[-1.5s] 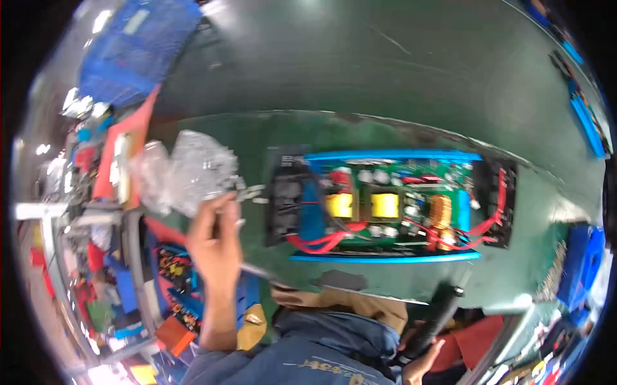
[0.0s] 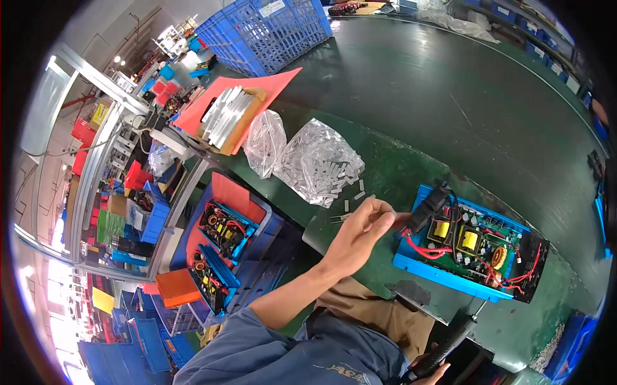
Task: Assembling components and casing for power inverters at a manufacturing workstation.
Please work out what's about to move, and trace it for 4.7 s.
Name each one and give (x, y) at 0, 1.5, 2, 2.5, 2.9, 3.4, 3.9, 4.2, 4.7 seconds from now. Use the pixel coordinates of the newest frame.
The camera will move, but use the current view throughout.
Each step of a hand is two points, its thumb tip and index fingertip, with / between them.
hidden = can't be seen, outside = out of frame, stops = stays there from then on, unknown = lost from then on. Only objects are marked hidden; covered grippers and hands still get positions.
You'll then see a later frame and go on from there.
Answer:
black electric screwdriver: (445, 346) (405, 329) (398, 318) (398, 318) (396, 315) (392, 316) (393, 315) (391, 328) (389, 338)
left hand: (387, 218)/(388, 218) (370, 224)/(374, 218) (387, 225)/(387, 217) (402, 229)/(404, 217) (405, 229)/(406, 224) (405, 237)/(407, 235) (406, 236)/(407, 236) (403, 246)/(399, 243) (389, 255)/(412, 260)
right hand: (446, 367)/(433, 349) (414, 355)/(398, 343) (404, 345)/(402, 332) (407, 345)/(401, 330) (404, 340)/(398, 328) (406, 340)/(388, 327) (408, 338)/(387, 325) (408, 340)/(373, 339) (409, 350)/(370, 340)

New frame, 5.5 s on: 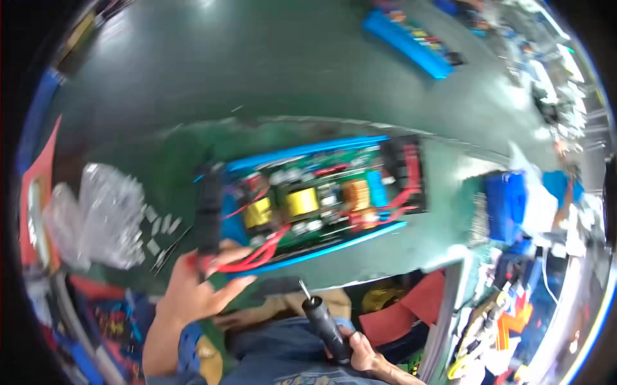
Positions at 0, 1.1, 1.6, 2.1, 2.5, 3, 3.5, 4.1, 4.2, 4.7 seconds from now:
open blue inverter with circuit board: (412, 41) (398, 26) (390, 42) (448, 130) (457, 150) (455, 158) (450, 166) stops
black electric screwdriver: (326, 327) (438, 214) (438, 214) (438, 214) (438, 214) (438, 214) (438, 214) (395, 294) (366, 298) (316, 305)
small metal clamp plate: hidden hidden hidden hidden hidden hidden hidden (186, 241) (268, 246) (298, 240)
left hand: (246, 283)/(243, 253) (270, 265)/(242, 254) (270, 271)/(247, 257) (283, 263)/(255, 248) (282, 261)/(259, 246) (277, 270)/(257, 251) (174, 231)/(169, 222) (177, 254)/(174, 231) (245, 258)/(251, 241) (283, 241)/(285, 233)
right hand: (356, 332)/(322, 335) (418, 69)/(418, 56) (413, 72)/(419, 64) (459, 177)/(469, 163) (459, 204)/(468, 182) (462, 212)/(469, 196) (441, 236)/(452, 219) (366, 331)/(371, 307) (346, 339)/(351, 319) (333, 326)/(323, 310)

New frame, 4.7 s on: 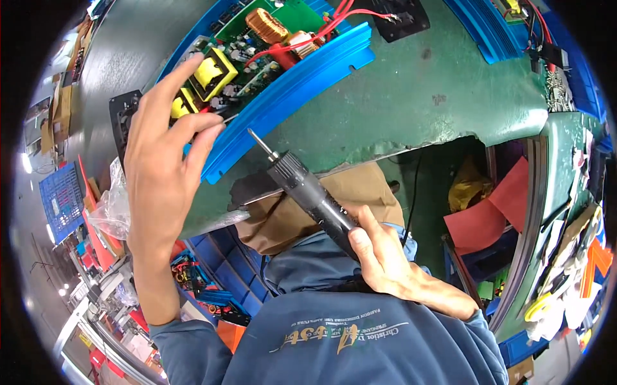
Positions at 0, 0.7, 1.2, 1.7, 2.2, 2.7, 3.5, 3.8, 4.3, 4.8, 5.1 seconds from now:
black electric screwdriver: (316, 202) (323, 205) (331, 210) (330, 208) (350, 210) (382, 200) (313, 208) (302, 207) (298, 204) (307, 220) (312, 220)
small metal clamp plate: (229, 119) (242, 114) hidden hidden hidden hidden hidden hidden hidden hidden hidden
small metal clamp plate: hidden hidden hidden hidden hidden hidden (86, 178) (184, 131) (218, 131) (225, 131) hidden
left hand: (205, 128)/(201, 118) (226, 132)/(220, 119) (229, 156)/(236, 133) (236, 150)/(239, 126) (229, 151)/(227, 126) (118, 192)/(102, 183) (91, 186)/(93, 176) (169, 147)/(160, 129) (192, 138)/(190, 130) (206, 138)/(201, 128) (212, 145)/(205, 139)
right hand: (346, 233)/(340, 210) (362, 214)/(330, 228) (375, 211)/(326, 233) (364, 227)/(335, 227) (387, 213)/(345, 236) (411, 214)/(384, 204) (342, 239)/(334, 218) (335, 235)/(325, 212) (330, 234)/(322, 209) (340, 224)/(310, 240) (343, 225)/(311, 236)

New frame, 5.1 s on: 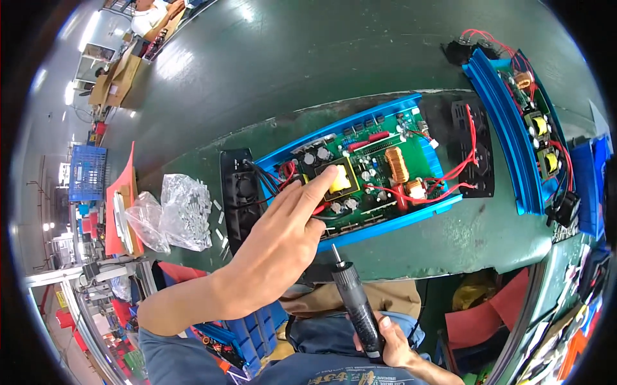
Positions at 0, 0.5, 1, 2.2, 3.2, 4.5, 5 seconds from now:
open blue inverter with circuit board: (357, 175) (357, 175) (357, 175) (357, 175) (385, 206) (378, 180) (374, 183)
black electric screwdriver: (359, 306) (361, 311) (364, 311) (393, 307) (506, 209) stops
metal tweezers: (227, 250) (227, 250) (227, 250) (227, 250) (227, 250) (231, 230) (212, 221)
left hand: (313, 235)/(310, 228) (313, 237)/(312, 226) (310, 263)/(319, 236) (345, 232)/(331, 215) (335, 201)/(333, 240) (241, 237)/(229, 229) (222, 218)/(214, 213)
right hand: (385, 316)/(348, 316) (393, 310)/(338, 333) (398, 310)/(345, 331) (413, 325)/(393, 313) (509, 251)/(524, 227) (480, 203)/(484, 176) (497, 208)/(518, 188)

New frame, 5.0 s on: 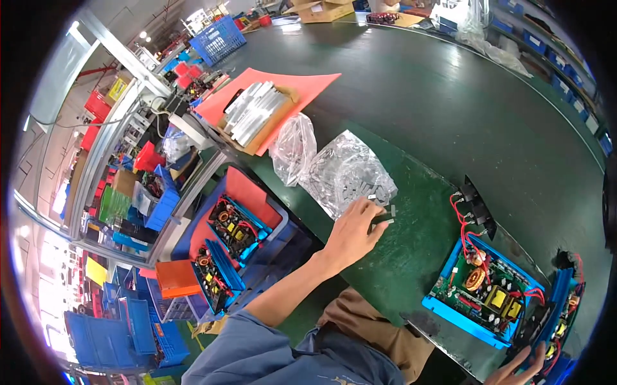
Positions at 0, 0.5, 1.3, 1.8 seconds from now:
metal tweezers: (378, 218) (394, 239) (461, 328) (478, 331)
small metal clamp plate: hidden (408, 236) (463, 352) (471, 354)
left hand: (378, 220)/(377, 211) (394, 241)/(395, 237) (466, 325)/(459, 330) (472, 335)/(475, 326)
right hand: (528, 347)/(538, 345) (529, 336)/(548, 320) (461, 356)/(468, 348) (472, 358)/(477, 350)

